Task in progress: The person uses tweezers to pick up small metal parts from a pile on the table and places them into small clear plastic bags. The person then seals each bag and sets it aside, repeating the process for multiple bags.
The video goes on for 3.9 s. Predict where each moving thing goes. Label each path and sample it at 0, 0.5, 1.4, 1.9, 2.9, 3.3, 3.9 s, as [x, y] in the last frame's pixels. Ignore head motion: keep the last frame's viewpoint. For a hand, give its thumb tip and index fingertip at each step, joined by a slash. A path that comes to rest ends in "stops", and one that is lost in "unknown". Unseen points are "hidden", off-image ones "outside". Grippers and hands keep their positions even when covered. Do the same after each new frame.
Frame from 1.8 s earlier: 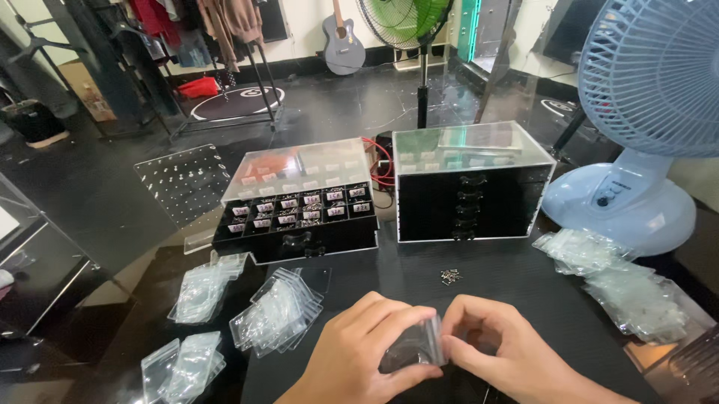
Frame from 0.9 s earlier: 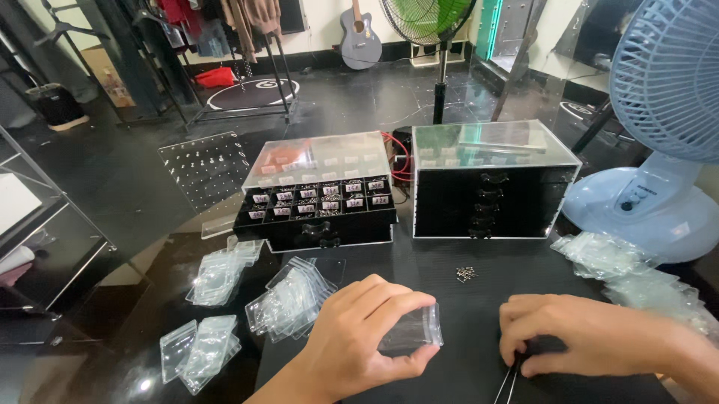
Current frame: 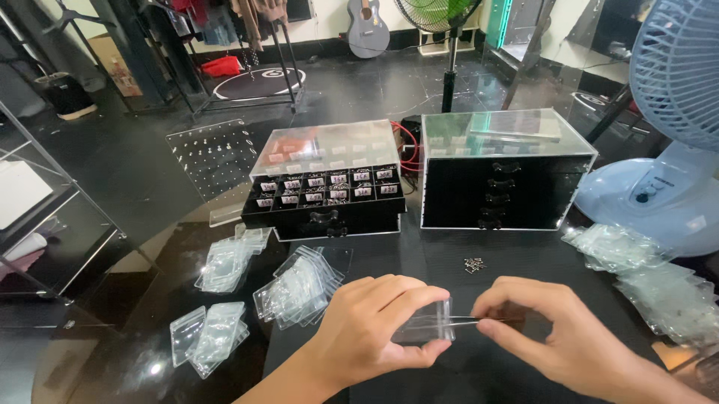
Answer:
metal tweezers: [463, 321] [463, 329] [508, 255] [500, 313] [520, 363] stops
small clear zip bag: [425, 323] [430, 332] [396, 280] [396, 284] [472, 336] [477, 341] [466, 336]
left hand: [446, 332]/[440, 295] [446, 337]/[449, 306] [414, 297]/[407, 262] [417, 302]/[410, 263] [461, 328]/[453, 323] [454, 339]/[450, 339] [450, 326]/[446, 329]
right hand: [479, 323]/[475, 325] [470, 333]/[466, 336] [528, 258]/[527, 261] [518, 295]/[517, 304] [468, 324]/[467, 327] [462, 335]/[465, 341] [465, 326]/[463, 330]

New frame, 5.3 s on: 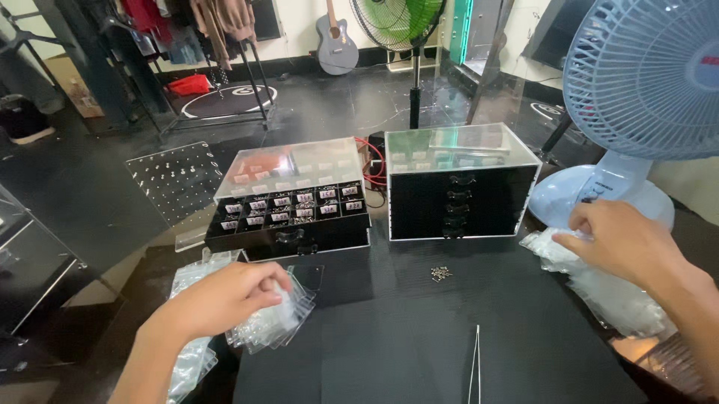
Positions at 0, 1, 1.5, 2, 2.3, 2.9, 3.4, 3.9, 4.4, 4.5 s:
small clear zip bag: [281, 304] [260, 305] stops
small clear zip bag: hidden hidden [546, 245] [419, 345] [416, 366] [417, 378] [409, 351] [409, 352] [387, 336] [387, 336]
left hand: [280, 294]/[288, 297] [356, 325]/[357, 331] [370, 325]/[372, 327] [410, 322]/[417, 319] [420, 339]/[426, 339] [402, 342]/[412, 356] [440, 390]/[424, 323] [426, 361]/[420, 328] [412, 349]/[404, 309] [411, 349]/[404, 309]
right hand: [555, 236]/[577, 238] [583, 227]/[583, 230] [552, 236]/[551, 243] [431, 337]/[424, 340] [425, 343]/[427, 357] [431, 358]/[442, 379] [427, 350]/[431, 352] [429, 346]/[435, 356] [480, 363]/[481, 366] [479, 355]/[480, 361]

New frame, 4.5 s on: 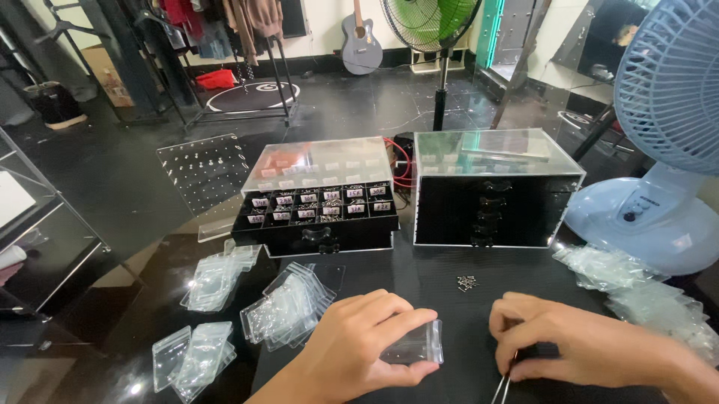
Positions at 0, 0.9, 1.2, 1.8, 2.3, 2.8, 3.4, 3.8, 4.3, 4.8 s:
metal tweezers: [506, 379] [456, 348] [458, 349] [512, 264] [503, 268] [498, 381] [498, 390] stops
small clear zip bag: [412, 343] [419, 351] [423, 353] [394, 312] [397, 317] [403, 316] [430, 346] [462, 352] [463, 355] [452, 354]
left hand: [437, 359]/[432, 317] [437, 362]/[438, 322] [435, 363]/[440, 324] [408, 327]/[404, 287] [411, 334]/[407, 292] [419, 329]/[411, 289] [455, 367]/[436, 315] [447, 348]/[442, 348] [440, 345]/[436, 349] [435, 336]/[433, 343]
right hand: [507, 371]/[508, 377] [465, 348]/[459, 356] [467, 348]/[456, 350] [534, 267]/[525, 265] [518, 270]/[513, 271] [508, 367]/[496, 371] [460, 352]/[452, 332] [460, 343]/[455, 349] [449, 342]/[449, 348] [452, 336]/[451, 340]

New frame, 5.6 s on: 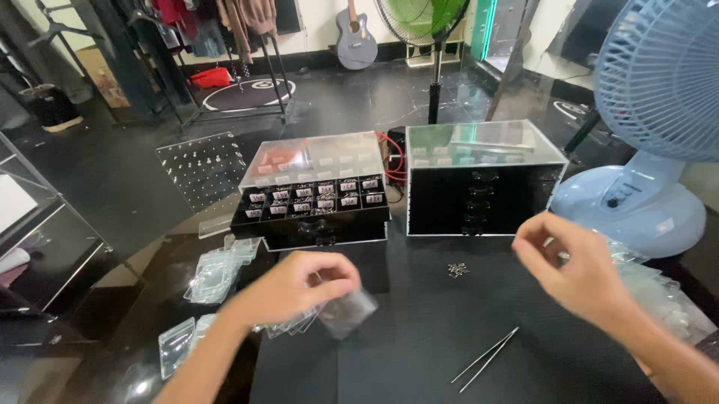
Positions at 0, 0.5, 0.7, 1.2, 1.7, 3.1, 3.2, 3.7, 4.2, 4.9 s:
metal tweezers: [485, 358] [485, 358] [485, 358] [485, 358] [485, 358] [485, 358] [485, 358] [485, 358] [485, 358] [470, 295]
small clear zip bag: [345, 310] [296, 295] [288, 301] stops
small clear zip bag: hidden hidden hidden [577, 273] [435, 304] [429, 329] [432, 331] [432, 318] [418, 306] [412, 299]
left hand: [353, 287]/[358, 295] [287, 281]/[290, 278] [289, 267]/[291, 271] [372, 320]/[370, 322] [434, 287]/[442, 282] [441, 331]/[422, 318] [455, 353]/[427, 319] [445, 334]/[447, 301] [433, 320]/[432, 281] [429, 316]/[423, 276]
right hand: [520, 244]/[523, 252] [580, 247]/[598, 236] [581, 249]/[602, 226] [560, 254]/[550, 257] [445, 283]/[450, 293] [444, 314]/[446, 321] [448, 317]/[446, 321] [451, 309]/[456, 314] [480, 339]/[486, 335] [498, 292]/[495, 290]

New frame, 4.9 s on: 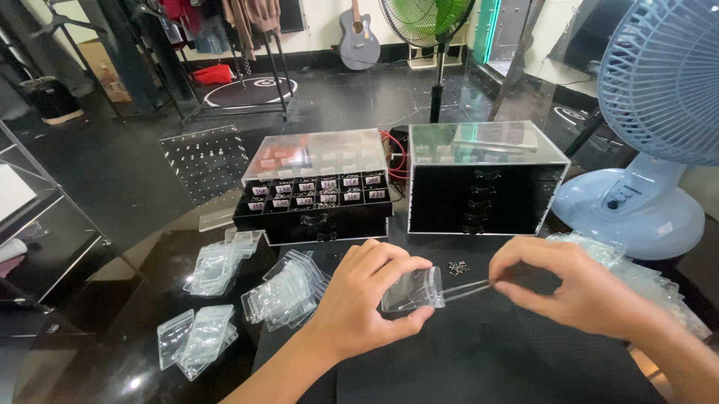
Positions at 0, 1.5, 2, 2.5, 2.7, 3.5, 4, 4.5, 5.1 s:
metal tweezers: [472, 287] [458, 294] [465, 279] [490, 255] [488, 256] [493, 338] stops
small clear zip bag: [413, 291] [425, 298] [420, 291] [403, 280] [404, 283] [427, 294] [460, 322] [457, 327] [447, 325]
left hand: [430, 308]/[425, 268] [440, 316]/[440, 273] [433, 307]/[431, 266] [417, 297]/[415, 261] [418, 300]/[416, 264] [446, 315]/[428, 269] [447, 308]/[442, 314] stops
right hand: [498, 287]/[495, 284] [472, 295]/[468, 298] [484, 280]/[481, 277] [509, 253]/[509, 256] [508, 254]/[508, 257] [470, 311]/[459, 292] [453, 304]/[453, 309] stops

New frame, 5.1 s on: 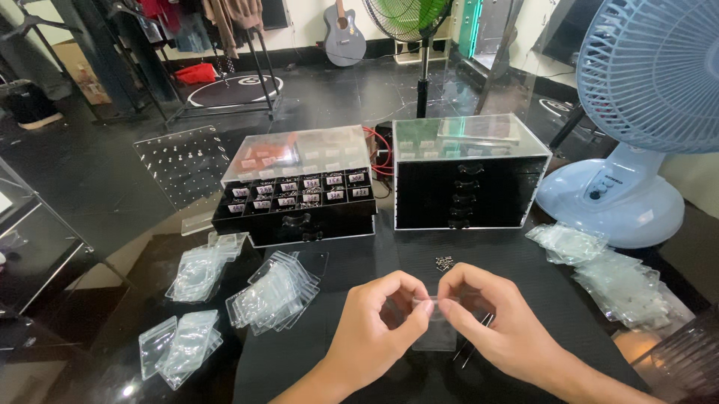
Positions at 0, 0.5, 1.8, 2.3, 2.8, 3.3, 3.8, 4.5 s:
small clear zip bag: [434, 324] [432, 320] [270, 295] [276, 291] stops
small clear zip bag: hidden hidden hidden hidden hidden [553, 244] [531, 242] [421, 336]
left hand: [431, 306]/[426, 313] [430, 300]/[429, 306] [280, 279]/[283, 282] [279, 275]/[284, 271] [354, 288]/[355, 290] [384, 314]/[388, 319] [399, 306]/[400, 304] [428, 317]/[430, 320]
right hand: [442, 299]/[443, 310] [449, 295]/[450, 306] [539, 218]/[536, 227] [564, 237]/[578, 226] [559, 243]/[575, 244] [566, 231]/[559, 235] [546, 231]/[550, 235] [436, 320]/[432, 333]

